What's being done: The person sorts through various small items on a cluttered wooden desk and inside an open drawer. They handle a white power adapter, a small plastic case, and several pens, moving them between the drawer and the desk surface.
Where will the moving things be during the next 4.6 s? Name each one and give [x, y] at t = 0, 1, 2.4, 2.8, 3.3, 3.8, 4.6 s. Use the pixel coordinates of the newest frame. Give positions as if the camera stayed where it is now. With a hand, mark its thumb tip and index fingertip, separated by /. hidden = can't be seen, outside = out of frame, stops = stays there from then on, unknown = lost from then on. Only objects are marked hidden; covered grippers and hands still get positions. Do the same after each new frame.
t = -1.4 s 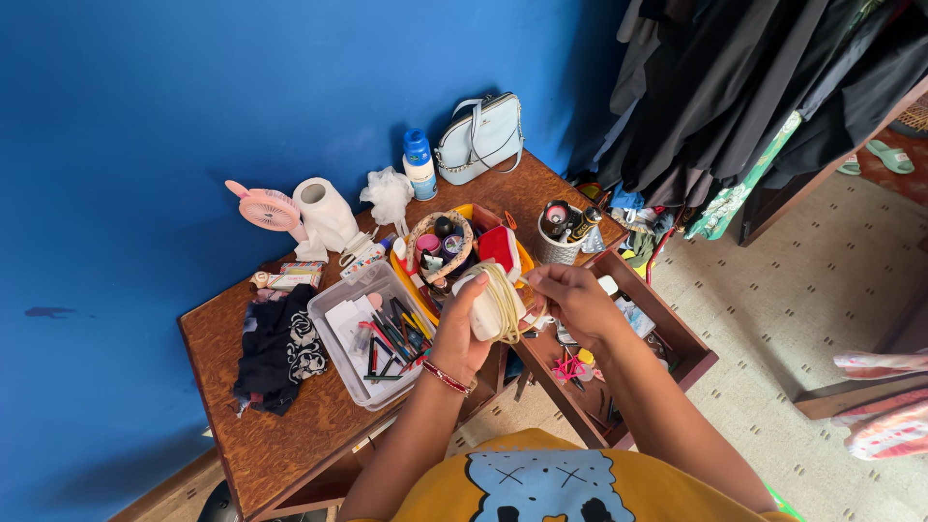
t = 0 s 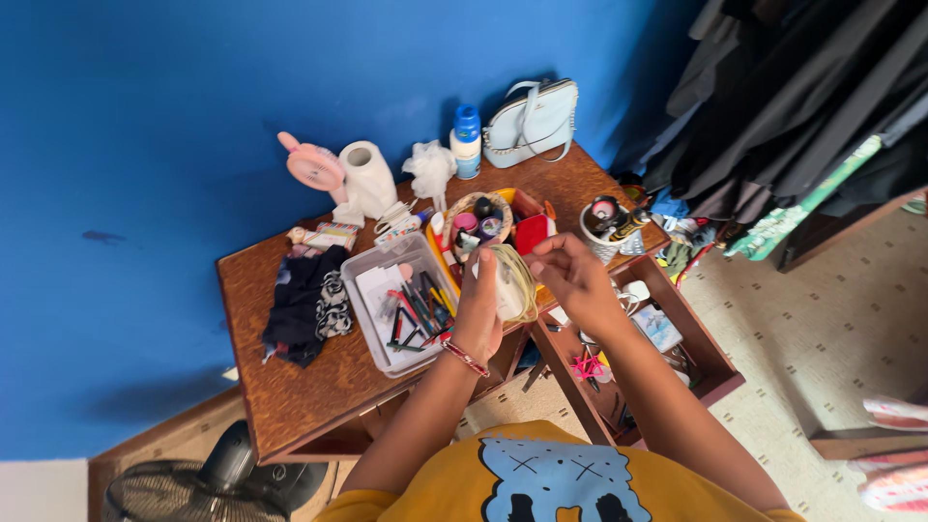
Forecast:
white power bank wrapped in yellowish cable: [508, 284] [467, 328] [346, 231] [351, 239] [354, 226] stops
left hand: [481, 252]/[500, 242] [467, 322]/[460, 296] [340, 237]/[332, 223] [343, 248]/[337, 233] [405, 209]/[410, 192] [564, 340]/[569, 327] [592, 327]/[594, 325]
right hand: [534, 268]/[536, 254] [482, 282]/[481, 292] [349, 220]/[354, 227] [355, 228]/[364, 236] [411, 205]/[412, 196] [568, 335]/[573, 327] [591, 331]/[595, 304]

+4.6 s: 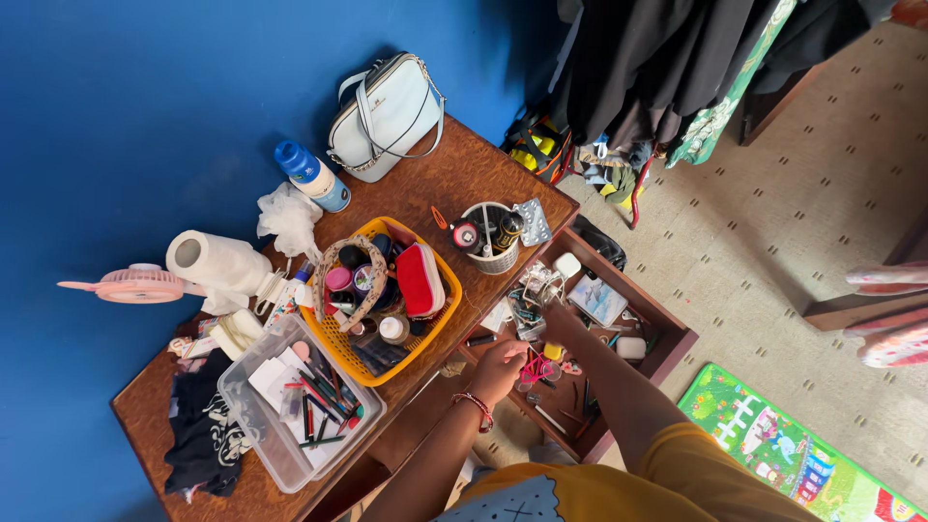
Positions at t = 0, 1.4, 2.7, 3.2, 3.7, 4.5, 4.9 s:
white power adapter with white cable: [567, 267] [571, 352] [556, 357] [539, 358] [543, 358] [506, 347] [512, 392]
left hand: [523, 355]/[527, 347] [556, 370]/[551, 337] [556, 360]/[567, 361] [542, 344]/[543, 348] [551, 354]/[549, 358] [480, 341]/[488, 344] [490, 366]/[501, 367]
right hand: [534, 339]/[533, 306] [556, 323]/[549, 309] [587, 318]/[562, 321] [589, 320]/[600, 337] [578, 323]/[590, 339] [657, 306]/[643, 334] [520, 304]/[513, 293]

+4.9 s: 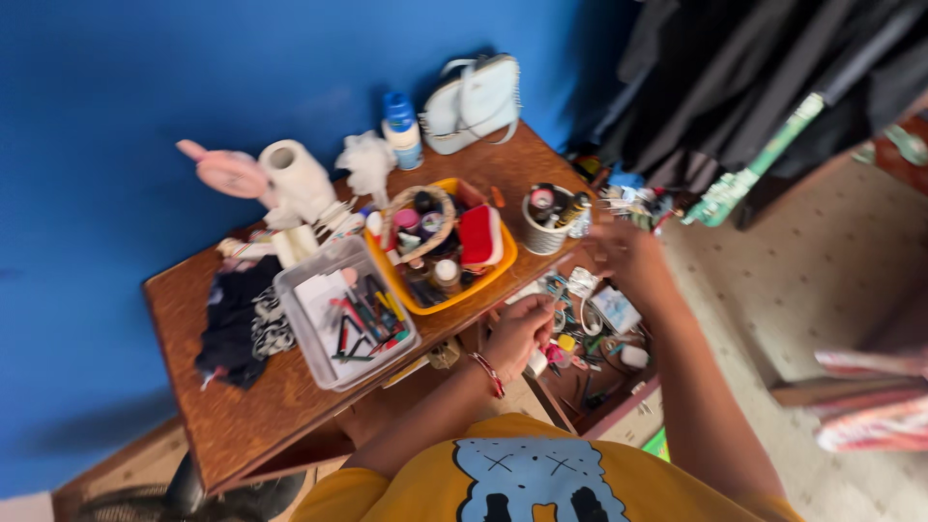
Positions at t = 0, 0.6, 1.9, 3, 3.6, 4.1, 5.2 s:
white power adapter with white cable: [535, 360] [503, 354] [559, 328] [550, 328] [523, 312] [552, 324] [531, 306]
left hand: [547, 306]/[556, 309] [502, 296]/[508, 297] [551, 324]/[566, 296] [549, 320]/[560, 309] [513, 303]/[533, 296] [555, 332]/[560, 302] [530, 304]/[528, 283]
right hand: [595, 248]/[589, 239] [478, 231]/[476, 252] [613, 228]/[606, 246] [582, 270]/[566, 253] [687, 251]/[681, 252] [575, 279]/[563, 279] [566, 249]/[573, 277]

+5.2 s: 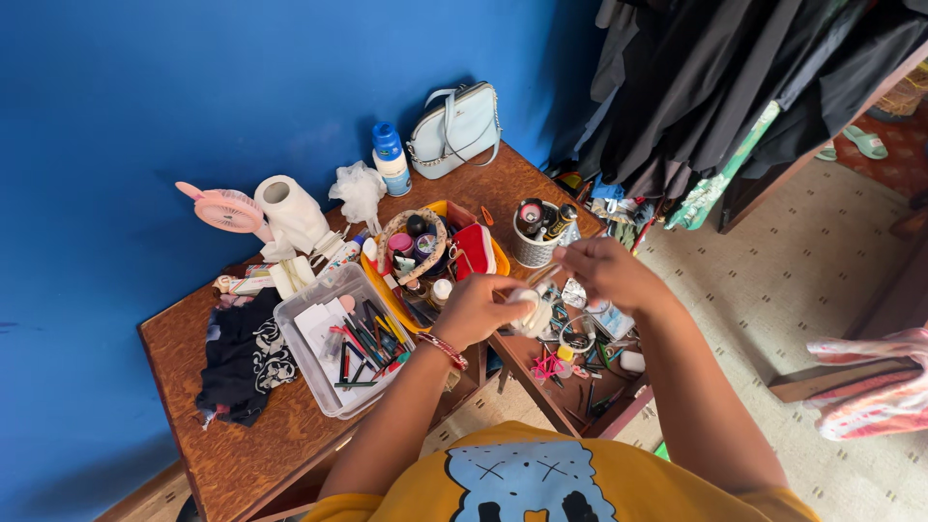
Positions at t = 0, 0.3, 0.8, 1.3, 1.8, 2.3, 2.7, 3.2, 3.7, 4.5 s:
white power adapter with white cable: [528, 312] [512, 266] [530, 326] [522, 286] [510, 300] [493, 286] [495, 308] [485, 303] [489, 310] [488, 299]
left hand: [527, 309]/[524, 290] [501, 260]/[510, 259] [533, 319]/[531, 306] [502, 274]/[519, 270] [506, 301]/[499, 286] [472, 271]/[493, 264] [476, 292]/[491, 274] [459, 266]/[496, 273] [470, 271]/[502, 288] [480, 309]/[492, 268]
right hand: [557, 254]/[566, 280] [526, 314]/[529, 343] [551, 280]/[563, 288] [532, 321]/[532, 334] [536, 273]/[551, 279] [513, 321]/[501, 326] [529, 275]/[523, 270] [513, 275]/[501, 263] [507, 282]/[488, 277] [509, 268]/[496, 258]

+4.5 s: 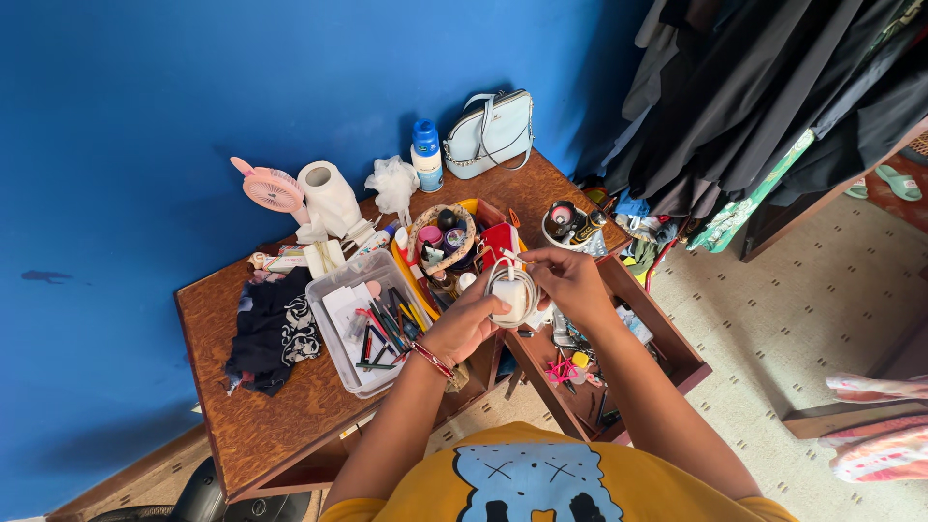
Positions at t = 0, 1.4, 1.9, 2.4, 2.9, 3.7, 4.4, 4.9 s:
white power adapter with white cable: [510, 297] [503, 281] [482, 300] [484, 306] [484, 308] [495, 337] [465, 328] [409, 292]
left hand: [502, 305]/[517, 267] [475, 272]/[496, 252] [467, 267]/[488, 274] [475, 273]/[482, 275] [485, 280]/[480, 277] [484, 305]/[498, 313] [446, 305]/[463, 310] [395, 296]/[405, 287]
right hand: [533, 269]/[522, 258] [530, 282]/[521, 264] [506, 314]/[496, 292] [507, 313]/[513, 295] [499, 320]/[512, 300] [511, 332]/[497, 316] [486, 328]/[485, 315] [408, 310]/[410, 275]

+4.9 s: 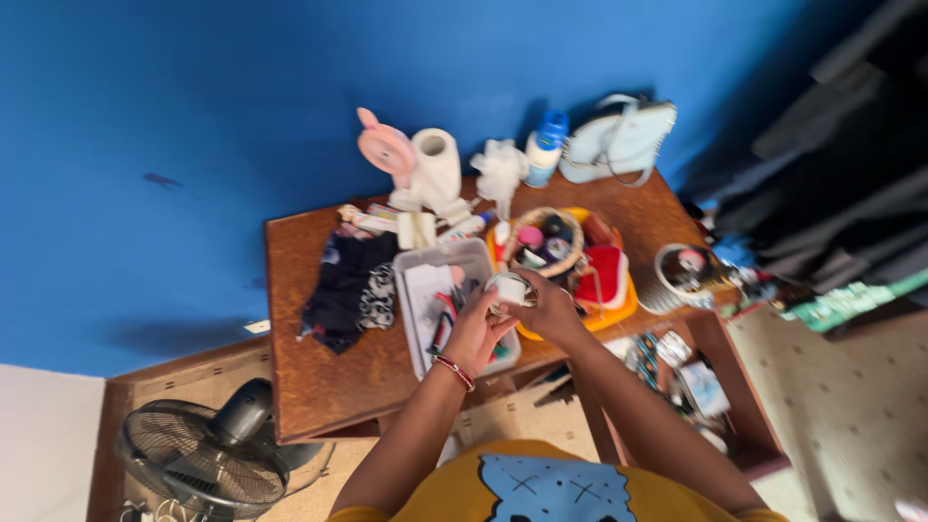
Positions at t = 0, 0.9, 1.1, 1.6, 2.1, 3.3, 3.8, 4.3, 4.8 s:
white power adapter with white cable: [509, 290] [444, 215] stops
small blue-patterned plastic case: [702, 389] [702, 389] [702, 389] [702, 389] [702, 389] [636, 367] [569, 292] [567, 271] [541, 287]
left hand: [493, 290]/[503, 282] [417, 216]/[426, 218] [450, 217]/[458, 210] [616, 339]/[631, 353] [665, 375]/[665, 386] [656, 353]/[647, 334] [574, 300]/[564, 272] [589, 290]/[579, 263] [632, 365]/[634, 354]
right hand: [504, 308]/[513, 272] [445, 216]/[457, 202] [467, 226]/[471, 209] [635, 379]/[628, 368] [693, 405]/[691, 418] [689, 373]/[682, 359] [598, 303]/[606, 299] [595, 297]/[617, 279] [639, 397]/[637, 395]

